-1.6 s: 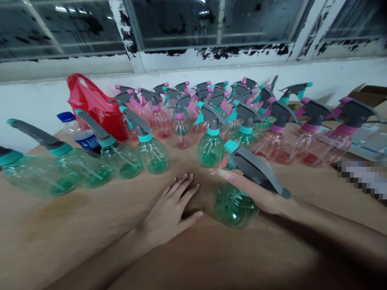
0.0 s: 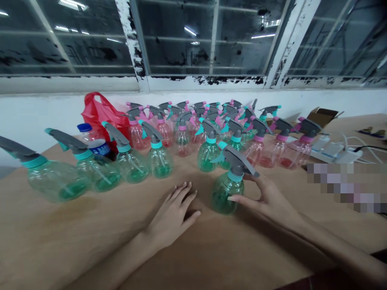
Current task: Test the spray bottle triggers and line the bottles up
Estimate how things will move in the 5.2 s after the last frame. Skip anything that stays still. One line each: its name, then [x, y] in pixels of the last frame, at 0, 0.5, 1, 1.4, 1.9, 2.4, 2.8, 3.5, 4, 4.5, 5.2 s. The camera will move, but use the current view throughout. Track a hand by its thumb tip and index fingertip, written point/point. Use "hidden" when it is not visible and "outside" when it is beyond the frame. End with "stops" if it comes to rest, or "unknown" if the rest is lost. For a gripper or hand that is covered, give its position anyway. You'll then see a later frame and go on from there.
green spray bottle with grey and teal trigger: [229, 185] [191, 162] [186, 154] stops
green spray bottle with grey and teal trigger: [209, 151] [209, 151] [209, 151] [209, 151] [207, 150] [212, 156] [226, 193] [240, 192] [237, 177] stops
left hand: [199, 213]/[196, 193] [185, 216]/[186, 198] [185, 217]/[186, 198] [184, 217]/[186, 197] [189, 210]/[193, 198] [208, 181]/[208, 170] [230, 210]/[221, 177] [241, 222]/[232, 180] [223, 213]/[213, 183] [223, 213]/[213, 186] [224, 212]/[214, 187]
right hand: [233, 198]/[235, 175] [187, 168]/[197, 153] [181, 158]/[194, 144] [203, 155]/[210, 150] [201, 151]/[217, 143] [209, 159]/[219, 147] [232, 205]/[236, 182] [235, 174]/[225, 166] [226, 161]/[225, 166] unknown

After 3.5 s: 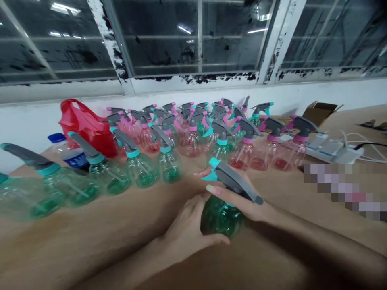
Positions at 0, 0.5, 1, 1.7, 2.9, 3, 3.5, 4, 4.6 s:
green spray bottle with grey and teal trigger: [222, 206] [214, 191] stops
left hand: [225, 240]/[216, 191] [208, 227]/[199, 192] [209, 227]/[200, 195] stops
right hand: [210, 190]/[203, 179] [202, 174]/[204, 178] unknown

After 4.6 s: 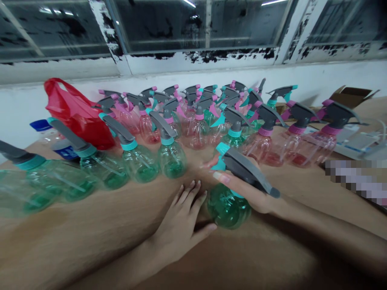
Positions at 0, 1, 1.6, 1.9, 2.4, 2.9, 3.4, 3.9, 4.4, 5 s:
green spray bottle with grey and teal trigger: [230, 197] [230, 197] [233, 198] [231, 196] [230, 196] [231, 196] [231, 196] [231, 197] [227, 195] [212, 175]
right hand: [216, 178]/[213, 175] [216, 178]/[210, 168] [218, 174]/[218, 177] [216, 176]/[210, 168] [217, 177]/[211, 169] [217, 177]/[209, 167] [217, 176]/[211, 171] [218, 179]/[209, 167] [216, 193]/[213, 161] [208, 182]/[217, 162]

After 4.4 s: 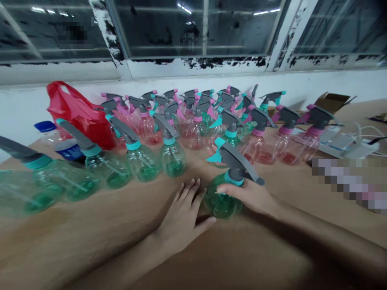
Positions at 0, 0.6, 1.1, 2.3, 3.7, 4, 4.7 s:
green spray bottle with grey and teal trigger: [226, 188] [211, 172] [200, 153] [201, 148] stops
green spray bottle with grey and teal trigger: [229, 141] [229, 141] [229, 141] [225, 144] [244, 206] [242, 192] [238, 185]
left hand: [215, 220]/[205, 190] [205, 219]/[198, 193] [200, 219]/[195, 195] [202, 199]/[205, 187] [220, 233]/[215, 190] [220, 225]/[211, 190] [213, 218]/[205, 188]
right hand: [216, 186]/[212, 159] [208, 178]/[216, 161] [193, 152]/[205, 141] [219, 144]/[229, 135] [229, 183]/[218, 169] [229, 172]/[217, 159] [225, 166]/[221, 162]

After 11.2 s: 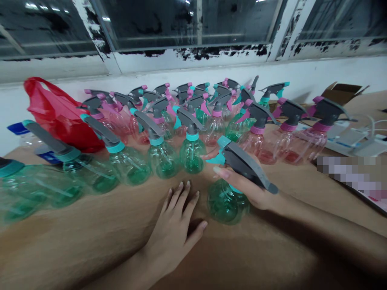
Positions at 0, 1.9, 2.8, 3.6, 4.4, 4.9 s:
green spray bottle with grey and teal trigger: [229, 193] [230, 195] [234, 166] [220, 144] [219, 140] [219, 140]
left hand: [204, 223]/[199, 195] [204, 221]/[198, 193] [208, 213]/[205, 191] [220, 200]/[222, 185] [235, 190]/[239, 176] [247, 184]/[252, 174]
right hand: [216, 173]/[207, 161] [216, 185]/[216, 182] [226, 179]/[238, 153] [214, 151]/[227, 135] [263, 142]/[267, 132] [242, 142]/[255, 128]

